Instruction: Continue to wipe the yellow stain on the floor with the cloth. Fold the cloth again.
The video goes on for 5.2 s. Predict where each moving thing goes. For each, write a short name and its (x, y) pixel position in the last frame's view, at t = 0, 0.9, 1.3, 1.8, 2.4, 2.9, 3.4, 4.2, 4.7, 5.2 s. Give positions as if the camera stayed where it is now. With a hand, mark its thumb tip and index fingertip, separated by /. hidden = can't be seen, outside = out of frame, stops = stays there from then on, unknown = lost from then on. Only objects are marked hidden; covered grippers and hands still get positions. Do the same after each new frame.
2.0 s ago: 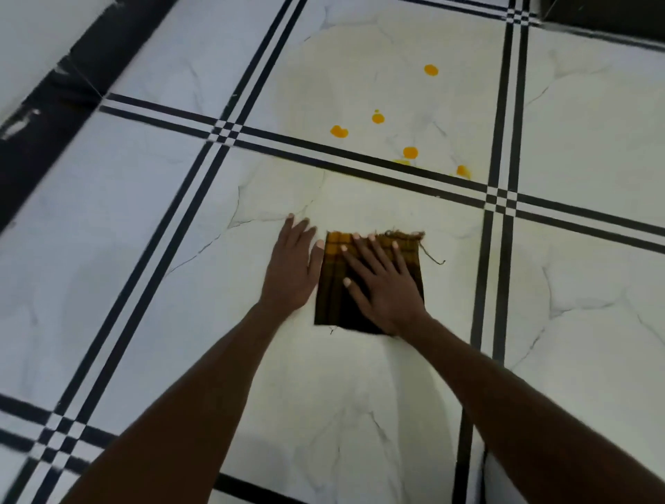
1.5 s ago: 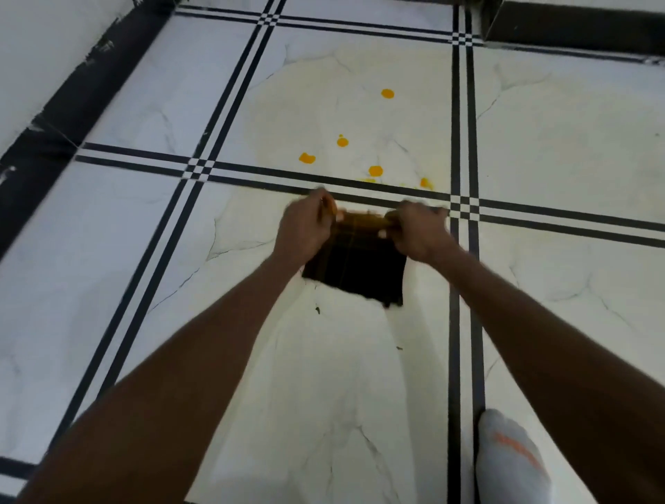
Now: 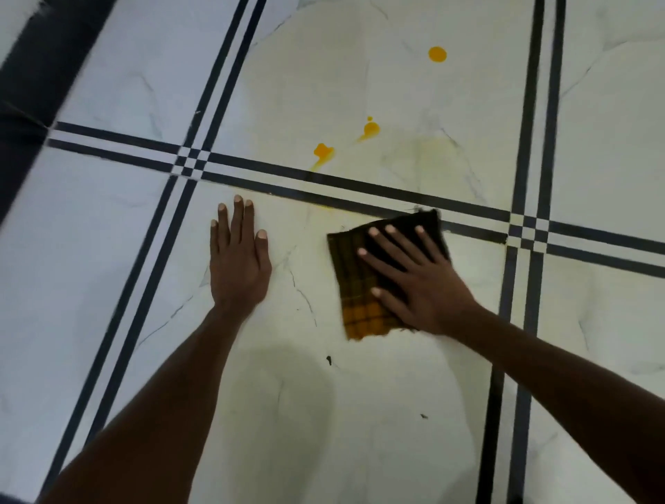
dark green and yellow plaid cloth: (387, 275) (388, 116) (367, 205) (373, 234) (427, 191) (381, 152) (357, 102) (431, 168) (432, 161) (408, 170)
left hand: (258, 232)/(243, 203) (243, 196)/(230, 173) (239, 192)/(229, 169) (244, 187)/(234, 175) (328, 143)/(321, 117) (326, 142)/(320, 119) (324, 137)/(318, 118) (322, 135)/(315, 119) (329, 136)/(319, 120) (393, 138)/(378, 139)
right hand: (377, 285)/(366, 245) (362, 122)/(367, 93) (357, 217)/(343, 185) (362, 244)/(348, 207) (429, 202)/(410, 171) (367, 172)/(355, 141) (343, 112)/(337, 88) (410, 175)/(423, 143) (412, 169)/(420, 138) (429, 136)/(419, 123)

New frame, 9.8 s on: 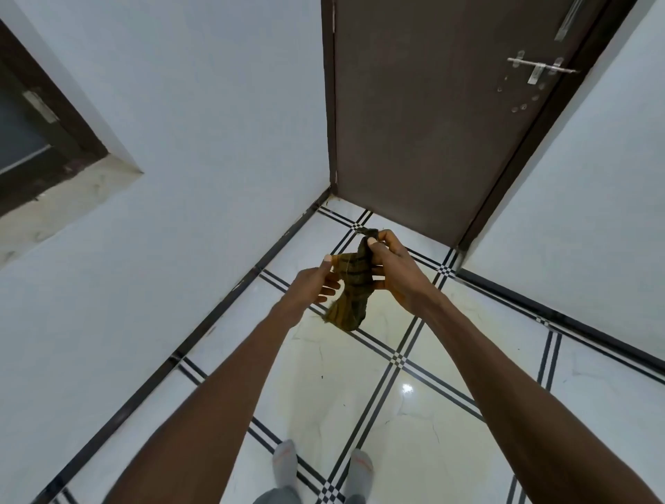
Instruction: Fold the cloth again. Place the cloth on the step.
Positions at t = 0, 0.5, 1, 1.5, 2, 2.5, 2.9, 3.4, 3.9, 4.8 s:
dark green and yellow plaid cloth: (354, 281) (368, 281) (360, 270) (367, 264) (367, 259) (363, 290) (374, 274) (336, 278) (223, 359) hidden
left hand: (331, 256)/(341, 281) (341, 259)/(348, 271) (341, 237)/(326, 235) (347, 258)/(340, 233) (344, 222)/(344, 229) (347, 242)/(329, 235) (354, 269)/(352, 246) (307, 255)/(302, 257) (125, 372)/(162, 368) unknown
right hand: (370, 241)/(364, 245) (386, 246)/(380, 252) (396, 255)/(394, 252) (399, 251)/(393, 246) (412, 228)/(403, 236) (393, 266)/(400, 251) (399, 270)/(397, 255) (364, 263)/(358, 258) (229, 347)/(223, 339) unknown

